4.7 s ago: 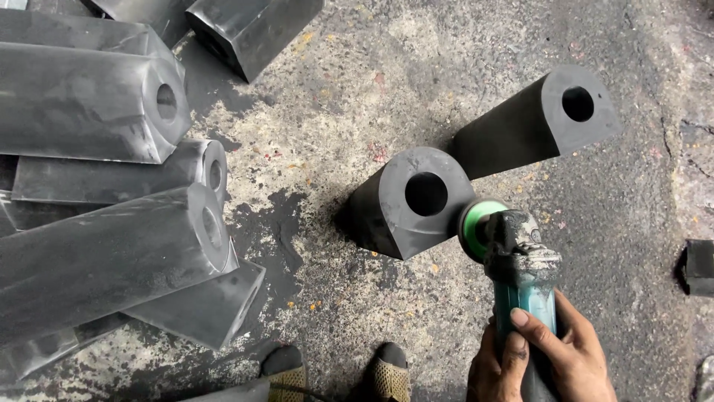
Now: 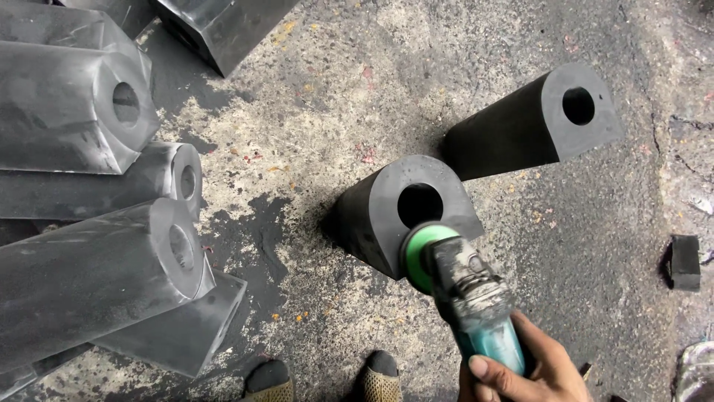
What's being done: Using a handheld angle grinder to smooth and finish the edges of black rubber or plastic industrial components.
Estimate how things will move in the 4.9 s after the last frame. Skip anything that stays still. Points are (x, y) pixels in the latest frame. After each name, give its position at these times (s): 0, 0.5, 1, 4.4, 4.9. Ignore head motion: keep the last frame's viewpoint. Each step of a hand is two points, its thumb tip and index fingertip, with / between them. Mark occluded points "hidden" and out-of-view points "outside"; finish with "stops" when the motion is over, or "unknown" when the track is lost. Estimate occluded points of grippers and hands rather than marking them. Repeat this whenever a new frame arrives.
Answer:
teal angle grinder with green disc: (471, 299) (487, 297) (504, 293) (460, 307) (452, 300)
right hand: (485, 352)/(502, 313) (494, 349)/(508, 314) (499, 345)/(510, 310) (475, 367)/(488, 326) (461, 360)/(471, 316)

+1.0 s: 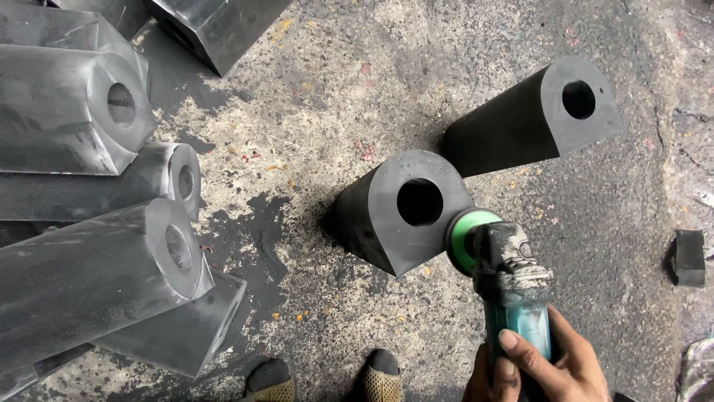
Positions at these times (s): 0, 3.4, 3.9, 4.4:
teal angle grinder with green disc: (512, 286) (466, 299) (458, 292) (496, 275)
right hand: (506, 338)/(518, 304) (480, 360)/(495, 319) (467, 352)/(477, 308) (496, 321)/(503, 294)

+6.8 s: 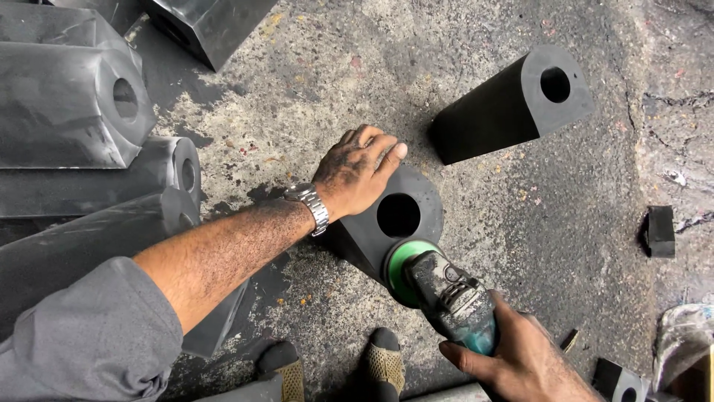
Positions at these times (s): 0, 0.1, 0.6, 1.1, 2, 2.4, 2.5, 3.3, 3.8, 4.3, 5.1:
teal angle grinder with green disc: (453, 301) (459, 292) (473, 281) (503, 269) (494, 286) (489, 296) (477, 303) (505, 256) (503, 288) (451, 315) (456, 296)
left hand: (400, 152)/(392, 143) (402, 153)/(393, 143) (404, 156)/(393, 144) (406, 162)/(392, 149) (402, 163)/(390, 147) (401, 163)/(389, 150) (401, 162)/(390, 149) (399, 164)/(388, 149) (380, 196)/(377, 156) (403, 168)/(405, 154) (400, 164)/(404, 143)
right hand: (446, 347)/(474, 303) (457, 338)/(475, 298) (459, 324)/(483, 295) (479, 310)/(505, 288) (482, 343)/(493, 305) (477, 345)/(491, 305) (472, 354)/(483, 312) (492, 296)/(509, 283) (490, 334)/(505, 307) (455, 359)/(469, 306) (457, 344)/(469, 303)

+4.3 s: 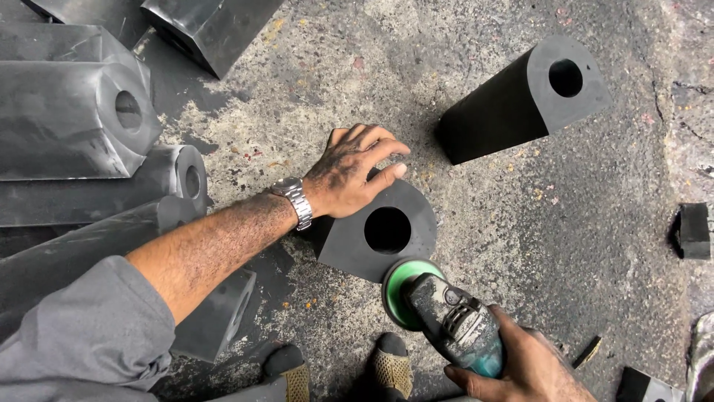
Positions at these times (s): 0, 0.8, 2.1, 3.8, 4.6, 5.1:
teal angle grinder with green disc: (455, 324) (459, 305) (455, 333) (467, 332) (424, 342) (434, 335)
black D-shaped rubber block with bore: (374, 232) (374, 233) (377, 228) (352, 261) (361, 250) (363, 249)
left hand: (401, 176)/(404, 161) (399, 172)/(404, 150) (398, 168)/(402, 149) (388, 190)/(386, 175) (385, 179)/(379, 162) (387, 182)/(380, 164)
right hand: (458, 370)/(475, 315) (459, 355)/(473, 312) (466, 378)/(474, 318) (461, 374)/(481, 324) (442, 394)/(448, 336) (443, 387)/(457, 335)

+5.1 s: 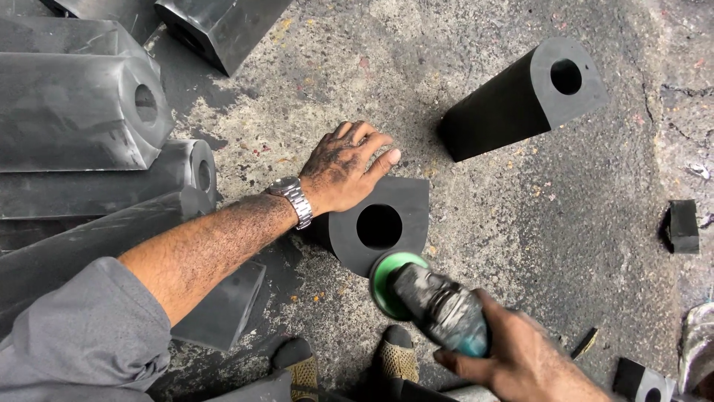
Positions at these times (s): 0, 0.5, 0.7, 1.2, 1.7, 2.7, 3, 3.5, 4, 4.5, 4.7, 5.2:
teal angle grinder with green disc: (441, 309) (470, 298) (454, 321) (450, 329) (483, 303) (511, 303) (486, 312) (468, 314) (463, 309) (441, 303) (443, 310) (445, 313)
black D-shaped rubber block with bore: (370, 227) (372, 230) (373, 231) (370, 231) (370, 229) (361, 214) (400, 188) (357, 145) (325, 145) (336, 149) (349, 147) (321, 143)
left hand: (394, 160)/(386, 145) (396, 165)/(390, 147) (399, 171)/(390, 144) (396, 174)/(390, 147) (391, 162)/(385, 147) (375, 272)/(373, 227) (417, 201)/(410, 156) (385, 64)/(353, 50) (271, 93)/(262, 106) (289, 102)/(257, 118) (366, 137)/(354, 109) (377, 194)/(388, 167)
right hand: (451, 357)/(463, 310) (461, 352)/(484, 305) (463, 359)/(483, 307) (462, 364)/(483, 309) (479, 347)/(492, 303) (495, 320)/(502, 308) (472, 337)/(484, 334) (458, 335)/(470, 331) (455, 330)/(464, 324) (434, 329)/(445, 321) stops

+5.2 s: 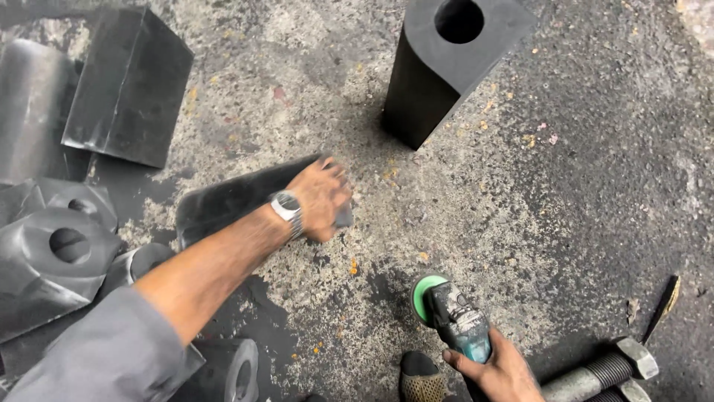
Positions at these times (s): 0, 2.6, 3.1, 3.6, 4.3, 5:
teal angle grinder with green disc: (457, 322) hidden hidden (453, 272) (519, 294) (526, 297)
black D-shaped rubber block with bore: (257, 201) (555, 108) stops
dusty black D-shaped rubber block: (84, 329) (84, 329) outside (101, 401) (359, 192) (345, 202)
left hand: (327, 227)/(335, 192) (544, 153)/(520, 149) outside outside (316, 255)/(339, 224) (322, 198)/(279, 150)

